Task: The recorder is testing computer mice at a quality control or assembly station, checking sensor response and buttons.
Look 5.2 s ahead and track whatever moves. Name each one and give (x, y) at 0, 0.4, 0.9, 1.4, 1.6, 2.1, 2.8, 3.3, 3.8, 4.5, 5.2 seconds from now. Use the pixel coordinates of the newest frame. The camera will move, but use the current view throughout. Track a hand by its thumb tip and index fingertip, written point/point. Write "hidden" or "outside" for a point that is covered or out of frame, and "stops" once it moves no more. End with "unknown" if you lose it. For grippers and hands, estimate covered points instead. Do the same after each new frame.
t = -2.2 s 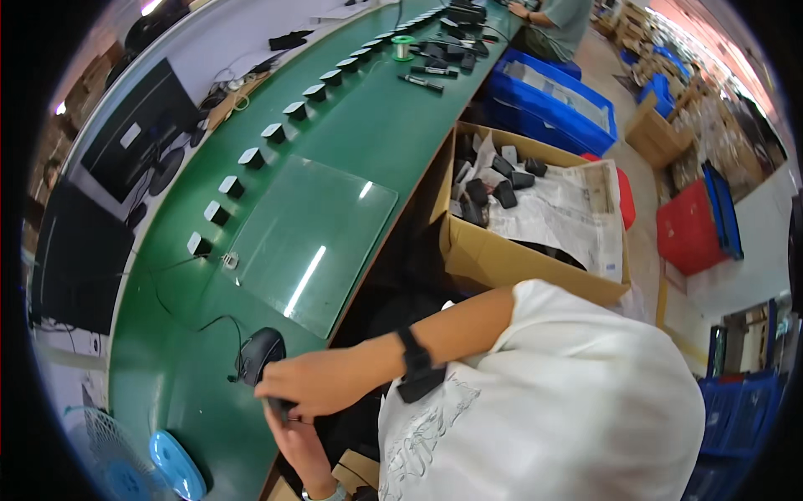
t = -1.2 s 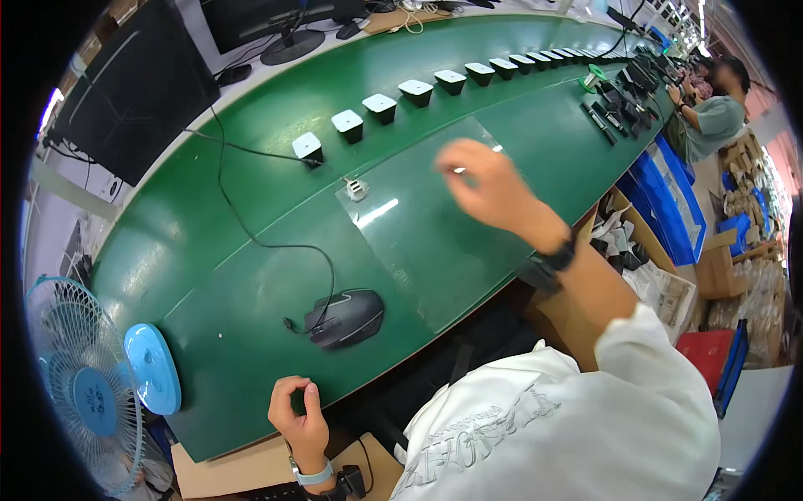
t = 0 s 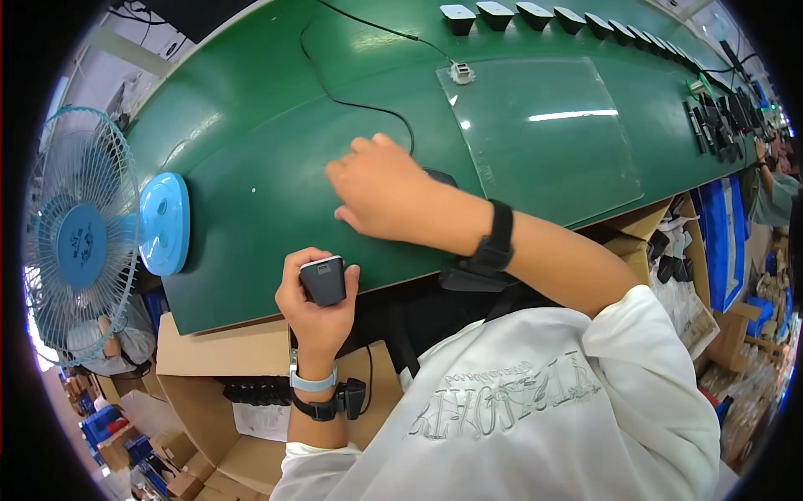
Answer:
black wireless mouse: (439, 179) (439, 179) (439, 179) (439, 179) (439, 179) (401, 201) (353, 221) (399, 196) (400, 183) stops
black USB charging cable: (336, 101) (348, 111) (354, 115) (360, 119) (359, 113) (373, 145) (363, 147) (348, 151) (348, 142) (368, 193) (337, 82)
black mouse charging dock: (322, 281) (337, 279) (344, 279) (354, 282) (353, 283) (314, 247) (329, 257) (311, 268) (328, 289) (320, 283) (287, 420)
black mouse charging dock: (458, 19) (458, 19) (458, 19) (458, 19) (458, 19) (458, 19) (458, 19) (458, 19) (458, 19) (444, 19) (429, 19)
left hand: (354, 265)/(326, 256) (360, 268)/(335, 255) (363, 275)/(345, 258) (374, 281)/(357, 262) (382, 278)/(360, 260) (290, 253)/(309, 217) (358, 284)/(316, 225) (332, 285)/(312, 246) (365, 282)/(338, 270) (325, 277)/(299, 269) (297, 422)/(285, 417)
right hand: (358, 197)/(350, 182) (360, 248)/(354, 243) (364, 254)/(356, 251) (388, 266)/(382, 260) (378, 265)/(368, 262) (414, 223)/(397, 165) (356, 267)/(358, 176) (417, 225)/(395, 167) (385, 271)/(364, 241) (324, 234)/(326, 225) (400, 55)/(407, 50)

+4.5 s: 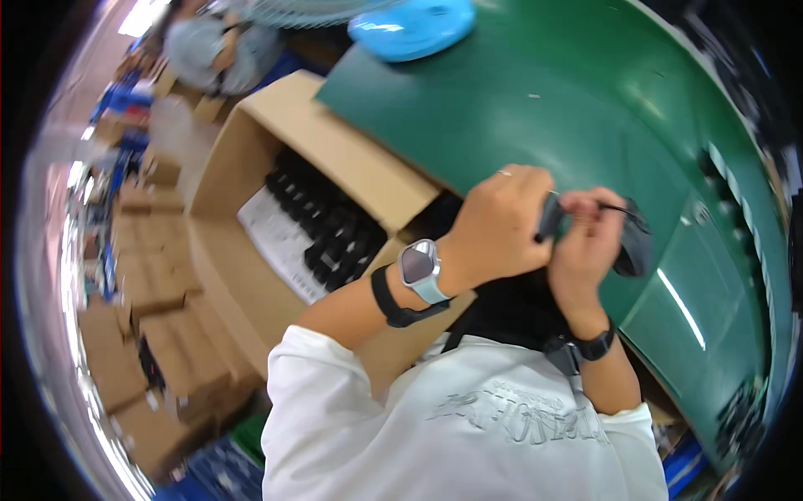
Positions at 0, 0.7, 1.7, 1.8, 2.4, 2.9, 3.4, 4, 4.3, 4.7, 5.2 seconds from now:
black wireless mouse: (634, 240) (634, 240) (634, 240) (634, 240) (634, 240) (624, 231) (640, 223) (633, 223) (623, 239) (621, 236) (635, 236)
black USB charging cable: (615, 208) (649, 119) (664, 167) (664, 172) (653, 173) (652, 185) (648, 162) (651, 177) (638, 176) (639, 176) (647, 181)
black mouse charging dock: (548, 218) (286, 246) hidden hidden hidden hidden hidden hidden hidden hidden hidden
black mouse charging dock: (724, 171) (724, 158) (619, 240) (608, 233) (592, 235) (575, 184) (613, 221) (605, 201) (571, 182) (568, 186) (571, 211)
left hand: (547, 217)/(547, 191) (290, 256)/(286, 242) (612, 265)/(633, 218) (611, 263)/(623, 217) (600, 255)/(597, 216) (590, 205)/(578, 185) (601, 240)/(602, 187) (590, 226)/(602, 181) (571, 211)/(572, 178) (566, 222)/(568, 186) (567, 233)/(577, 203)
right hand: (578, 194)/(581, 190) (693, 163)/(696, 164) (639, 247)/(630, 238) (641, 248)/(632, 236) (610, 233)/(607, 228) (609, 247)/(634, 208) (649, 230)/(653, 195) (601, 249)/(662, 206) (616, 260)/(639, 219) (617, 255)/(641, 217) (591, 270)/(614, 241)

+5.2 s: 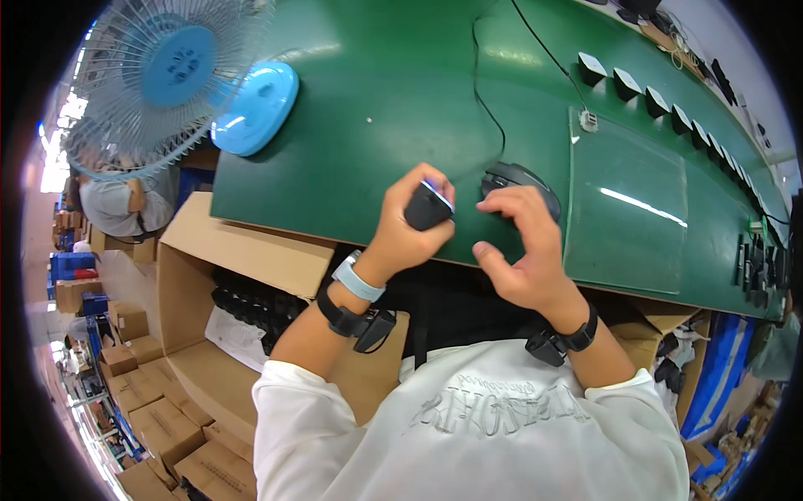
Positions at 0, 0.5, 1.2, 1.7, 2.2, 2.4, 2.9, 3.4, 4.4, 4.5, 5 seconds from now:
black wireless mouse: (522, 185) (522, 185) (522, 185) (522, 185) (522, 185) (522, 185) (522, 185) (522, 185) (494, 179) (491, 181) (520, 176)
black USB charging cable: (499, 130) (431, 149) (480, 142) (485, 74) (500, 100) (504, 113) (481, 108) (498, 138) (500, 117) (497, 114) (501, 121)
black mouse charging dock: (428, 207) (380, 273) (254, 341) hidden hidden hidden hidden hidden hidden hidden hidden
black mouse charging dock: (591, 69) (591, 69) (591, 69) (574, 57) (474, 213) (437, 218) (445, 222) (423, 202) (449, 197) (447, 200) (439, 185)
left hand: (449, 224)/(441, 194) (379, 282)/(357, 260) (260, 341)/(255, 337) (185, 296)/(184, 292) (494, 220)/(482, 162) (468, 227)/(457, 205) (458, 225)/(442, 208) (451, 201)/(425, 188) (466, 234)/(452, 169) (464, 236)/(449, 167) (436, 206)/(440, 161)
right hand: (486, 245)/(488, 207) (379, 261)/(377, 249) (595, 129)/(603, 131) (561, 59)/(569, 57) (502, 200)/(496, 205) (495, 205)/(488, 198) (453, 206)/(457, 201) (462, 207)/(474, 196) (486, 200)/(507, 150) (474, 216)/(508, 151) (500, 205)/(533, 152)

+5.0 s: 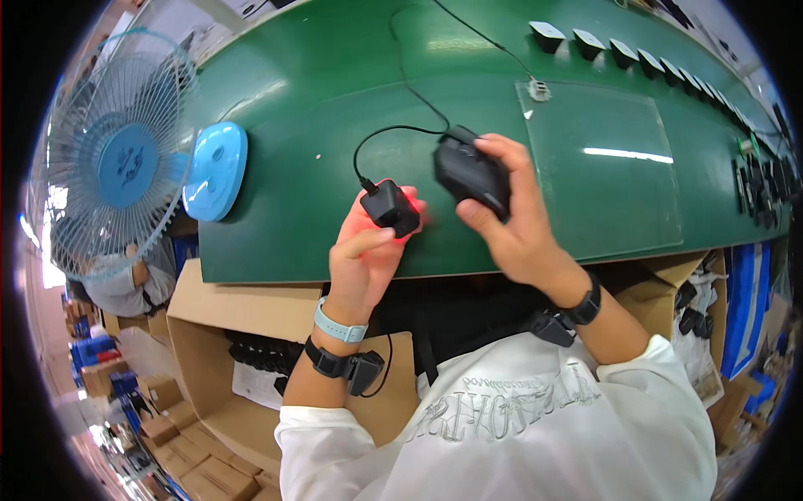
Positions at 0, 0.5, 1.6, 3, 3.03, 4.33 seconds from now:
black wireless mouse: (473, 174) (472, 192) (489, 180) (489, 180) (489, 180) hidden
black USB charging cable: (439, 121) (429, 136) (445, 116) (455, 111) (459, 114) (416, 98)
black mouse charging dock: (391, 208) (371, 221) (384, 235) hidden hidden hidden
black mouse charging dock: (546, 36) (546, 36) (546, 36) (546, 36) (546, 36) (403, 210)
left hand: (394, 230)/(391, 181) (406, 230)/(384, 207) (403, 227)/(378, 223) (401, 229)/(396, 226) (402, 230)/(398, 227) (399, 235)/(387, 211)
right hand: (458, 211)/(478, 146) (473, 218)/(469, 181) (382, 223)/(394, 211) (709, 279)/(714, 275) (718, 259)/(721, 257) (422, 180)/(419, 178)

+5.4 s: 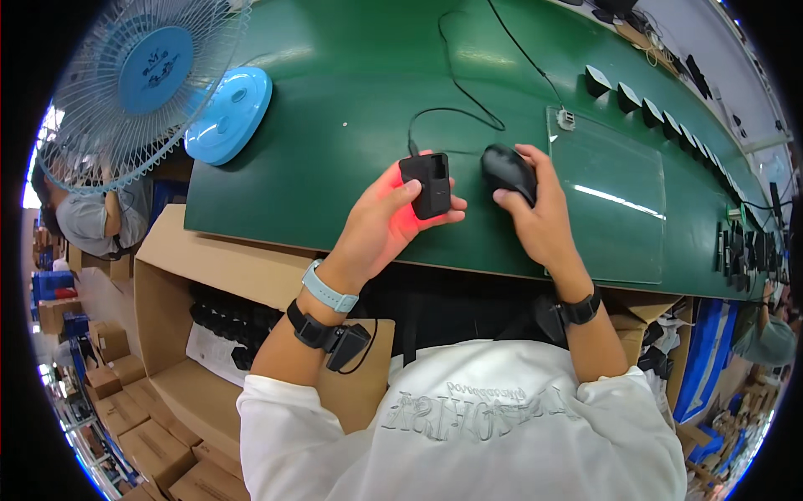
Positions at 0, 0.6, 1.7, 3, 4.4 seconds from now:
black wireless mouse: (508, 174) (468, 179) (500, 170) stops
black USB charging cable: (492, 125) (485, 116) (443, 94) (442, 93) (477, 91)
black mouse charging dock: (427, 184) (412, 200) (452, 199) (219, 355) hidden
black mouse charging dock: (597, 83) (597, 83) (597, 83) hidden (421, 214)
left hand: (413, 175)/(436, 157) (442, 229)/(421, 167) (437, 221)/(428, 195) (236, 354)/(222, 351) (467, 233)/(463, 161)
right hand: (497, 192)/(513, 147) (459, 211)/(488, 147) (464, 210)/(466, 183) (460, 218)/(462, 220) (450, 207)/(448, 208)

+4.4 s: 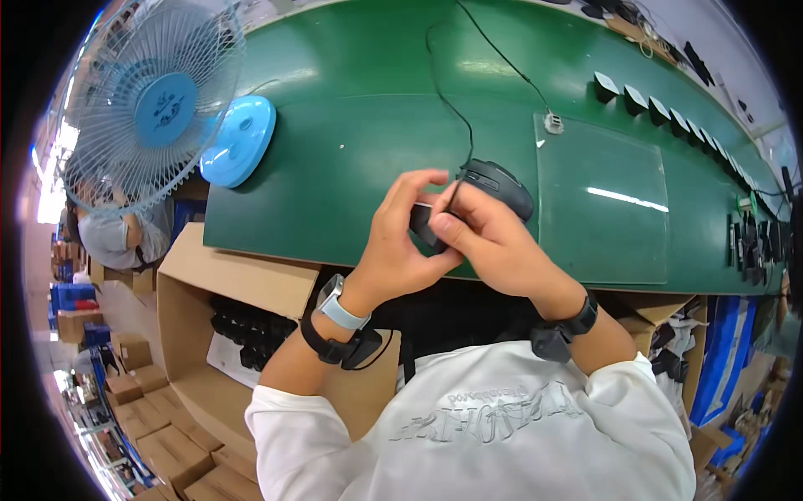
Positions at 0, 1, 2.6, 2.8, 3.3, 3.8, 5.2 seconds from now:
black wireless mouse: (498, 188) (498, 188) (474, 206) (489, 198) stops
black USB charging cable: (452, 108) (461, 113) (443, 133) (451, 135) (432, 197) (405, 115) (454, 91)
black mouse charging dock: (427, 225) (454, 225) (400, 217) (407, 227) (423, 218) (193, 324) hidden
black mouse charging dock: (606, 88) (606, 88) (606, 88) (606, 88) hidden hidden (482, 172)
left hand: (456, 243)/(446, 175) (420, 203)/(448, 206) (428, 239)/(403, 215) (428, 238)/(415, 218) (440, 228)/(414, 202) (220, 320)/(195, 318) (428, 228)/(428, 174)
right hand: (433, 220)/(433, 220) (459, 195)/(460, 192) (469, 223)/(461, 181) (414, 239)/(420, 209) (416, 214)/(424, 207) (424, 241)/(424, 244) (499, 189)/(504, 189)

